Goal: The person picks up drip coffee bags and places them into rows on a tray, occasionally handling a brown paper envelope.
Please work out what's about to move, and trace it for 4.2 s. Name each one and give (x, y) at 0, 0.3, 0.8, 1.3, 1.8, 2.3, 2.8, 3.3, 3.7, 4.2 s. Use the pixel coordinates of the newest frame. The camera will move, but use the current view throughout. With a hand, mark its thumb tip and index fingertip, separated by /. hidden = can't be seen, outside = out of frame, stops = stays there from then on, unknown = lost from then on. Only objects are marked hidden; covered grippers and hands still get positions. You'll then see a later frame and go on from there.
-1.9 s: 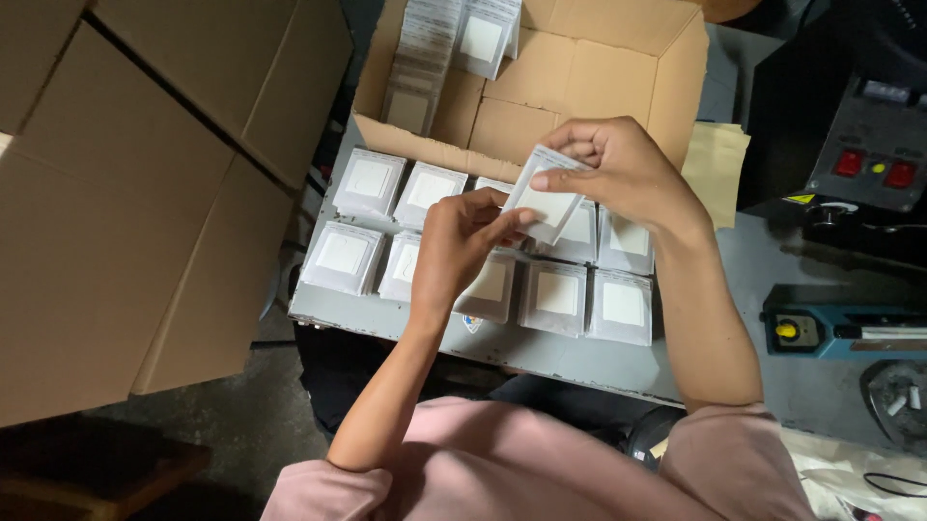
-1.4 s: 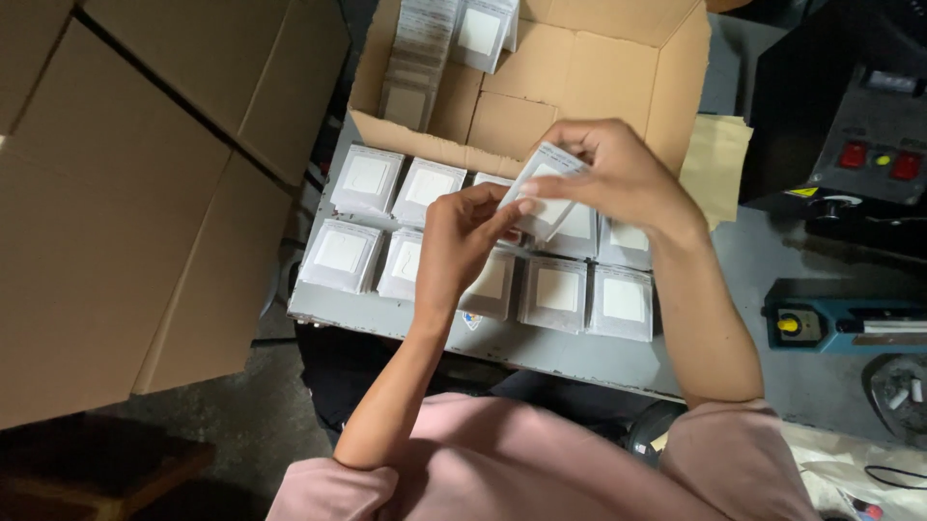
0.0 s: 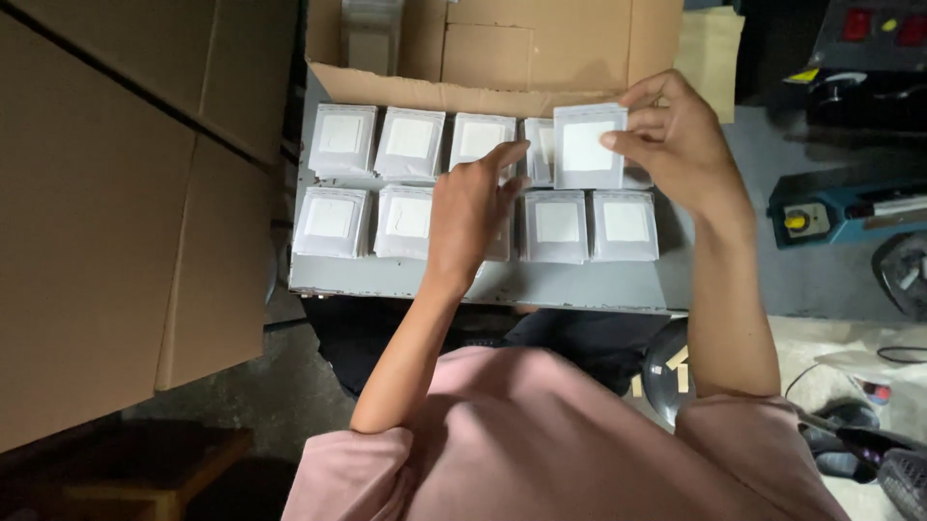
bunch of white drip coffee bags: (589, 146) (570, 150) (560, 151) stops
left hand: (523, 181)/(522, 143) (525, 191)/(523, 154) (529, 195)/(529, 162) (490, 186)/(499, 132) (497, 173)/(508, 149) (501, 120)/(487, 80) outside outside outside outside
right hand: (605, 138)/(625, 109) (584, 141)/(599, 136) (579, 142)/(589, 135) (572, 188)/(561, 151) (569, 182)/(561, 151) (582, 167)/(580, 119) (536, 39)/(534, 23) outside outside outside

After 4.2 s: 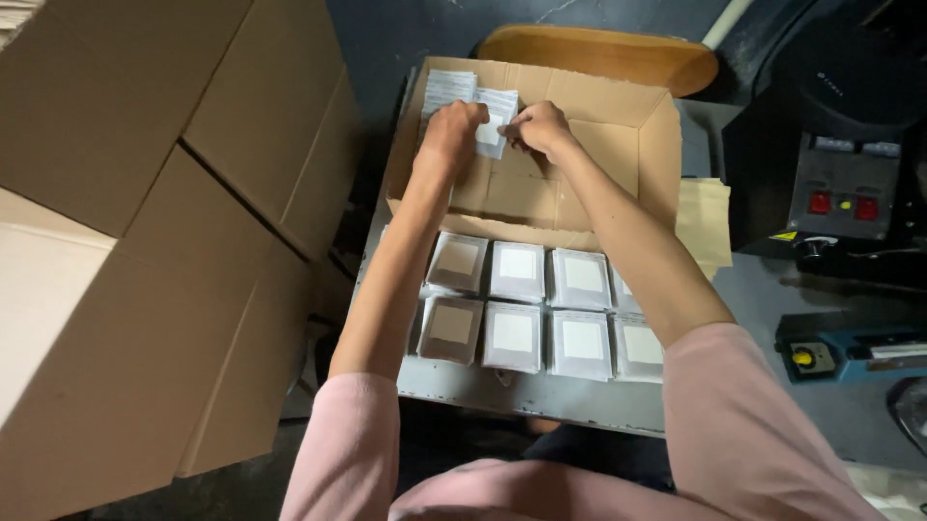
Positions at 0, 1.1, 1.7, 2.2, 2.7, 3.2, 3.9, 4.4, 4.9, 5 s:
bunch of white drip coffee bags: (490, 130) (514, 111) (567, 143) (610, 188) (627, 179) (622, 167) (615, 161) (616, 159) (588, 189) (597, 179)
left hand: (465, 127)/(483, 121) (464, 101)/(472, 95) (564, 130)/(534, 150) (606, 155)/(604, 163) (622, 137)/(627, 139) (635, 140)/(627, 114) (629, 140)/(614, 104) (617, 184)/(593, 148) (617, 212)/(604, 191) (614, 228)/(603, 205)
right hand: (504, 134)/(507, 131) (528, 101)/(530, 100) (594, 132)/(596, 131) (622, 157)/(618, 163) (652, 148)/(651, 146) (650, 148)/(654, 159) (625, 183)/(623, 133) (621, 158)/(628, 145) (597, 188)/(620, 174) (606, 177)/(624, 155)

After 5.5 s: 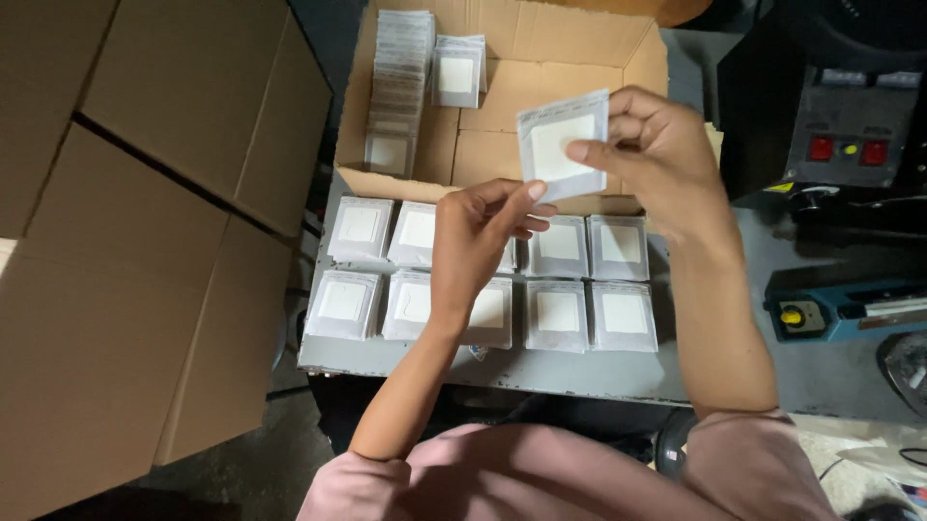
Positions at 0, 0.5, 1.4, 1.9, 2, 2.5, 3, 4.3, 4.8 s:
bunch of white drip coffee bags: (563, 148) (570, 139) (551, 197) (529, 166) (528, 173) (519, 165) (504, 190) (563, 320) (559, 320)
left hand: (540, 185)/(549, 202) (540, 177)/(568, 201) (545, 176)/(537, 180) (538, 172)/(516, 160) (531, 176)/(509, 167) (498, 174)/(481, 193) (472, 213)/(460, 216) (515, 343)/(528, 320) (514, 335)/(532, 312)
right hand: (569, 150)/(577, 126) (560, 180)/(535, 122) (565, 161)/(558, 165) (552, 184)/(547, 176) (549, 181)/(545, 157) (522, 206)/(528, 176) (566, 177)/(546, 177) (589, 334)/(593, 321) (596, 340)/(595, 319)

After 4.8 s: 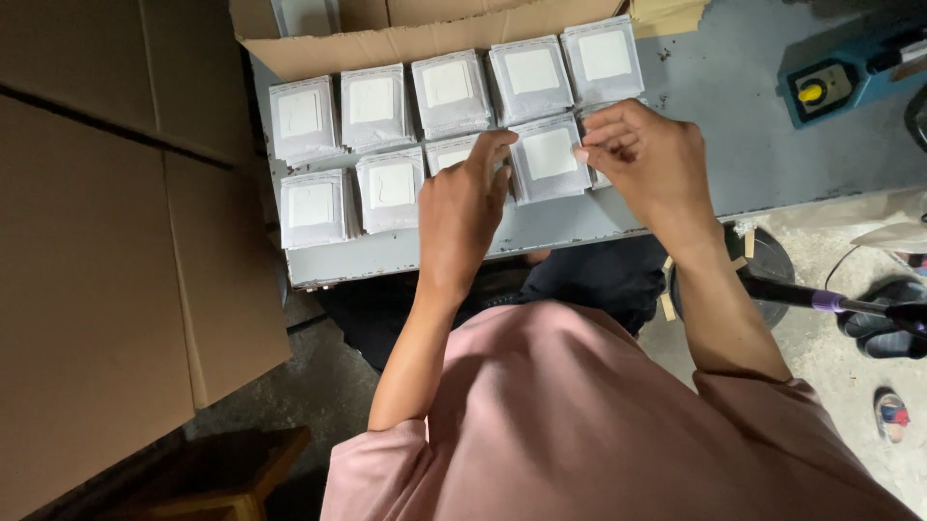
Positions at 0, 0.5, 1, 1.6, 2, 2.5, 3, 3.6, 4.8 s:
left hand: (497, 174)/(512, 139) (417, 51)/(416, 10) outside outside outside outside outside outside outside
right hand: (592, 155)/(586, 128) (578, 21)/(584, 13) outside outside outside outside outside outside outside

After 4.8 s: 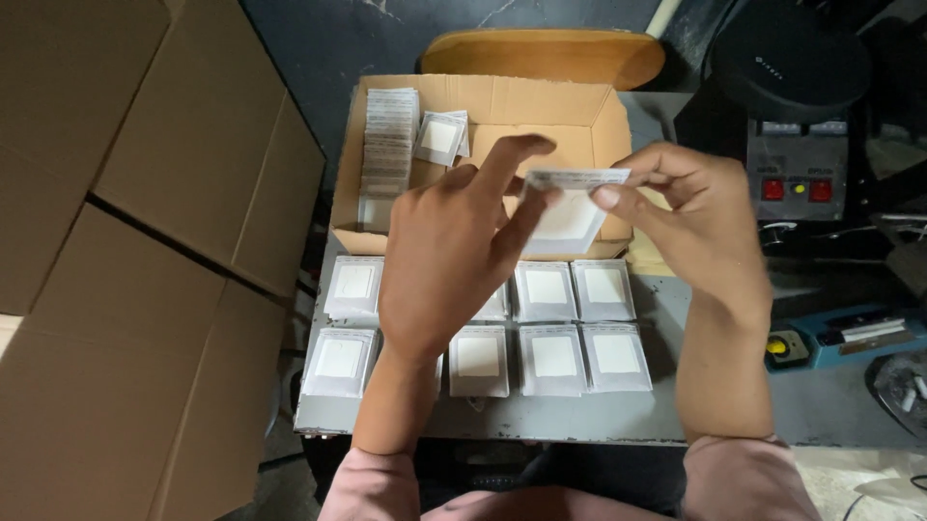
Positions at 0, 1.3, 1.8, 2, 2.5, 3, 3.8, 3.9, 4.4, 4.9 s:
bunch of white drip coffee bags: (566, 211) (575, 213) (521, 279) (498, 312) (510, 306) (519, 292) (495, 297) (483, 291) (477, 292) (463, 270)
left hand: (557, 193)/(542, 149) (546, 242)/(507, 149) (484, 294)/(464, 247) (464, 304)/(434, 259) (499, 316)/(491, 315) (504, 312)/(502, 313) (497, 312)/(490, 307) (472, 302)/(465, 300) (490, 309)/(470, 286) (470, 308)/(440, 275)
right hand: (597, 191)/(607, 194) (596, 204)/(610, 191) (520, 266)/(515, 219) (513, 298)/(496, 270) (489, 287)/(493, 284) (493, 264)/(500, 263) (497, 266)/(492, 235) (505, 272)/(496, 238) (500, 281)/(484, 232) (505, 290)/(481, 255)

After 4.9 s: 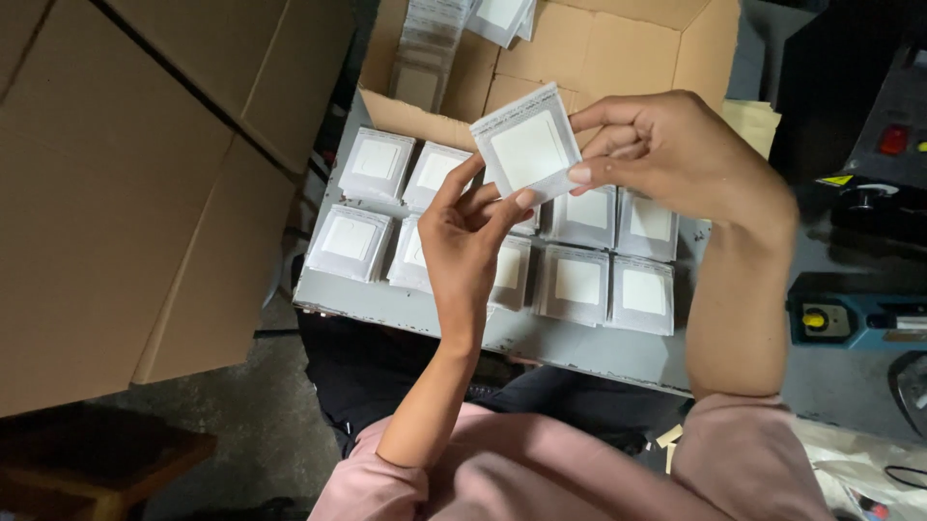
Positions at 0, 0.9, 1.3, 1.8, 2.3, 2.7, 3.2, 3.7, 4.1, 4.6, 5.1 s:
bunch of white drip coffee bags: (529, 146) (559, 188) (560, 188) (575, 180) (552, 182) (576, 178) (707, 277) (675, 304) (679, 302) (683, 301) (684, 311)
left hand: (529, 194)/(496, 151) (541, 224)/(525, 187) (524, 204)/(534, 197) (550, 217)/(551, 211) (531, 222)/(527, 212) (531, 245)/(527, 238) (575, 281)/(573, 253) (626, 330)/(625, 289) (641, 336)/(632, 296) (652, 332)/(642, 291) (588, 209)/(580, 146)
right hand: (573, 182)/(551, 136) (552, 174)/(550, 128) (554, 194)/(536, 118) (565, 183)/(554, 103) (565, 189)/(559, 98) (584, 193)/(604, 158) (727, 272)/(776, 247) (693, 302)/(704, 284) (687, 301)/(699, 293) (689, 300)/(699, 294) (735, 245)/(751, 230)

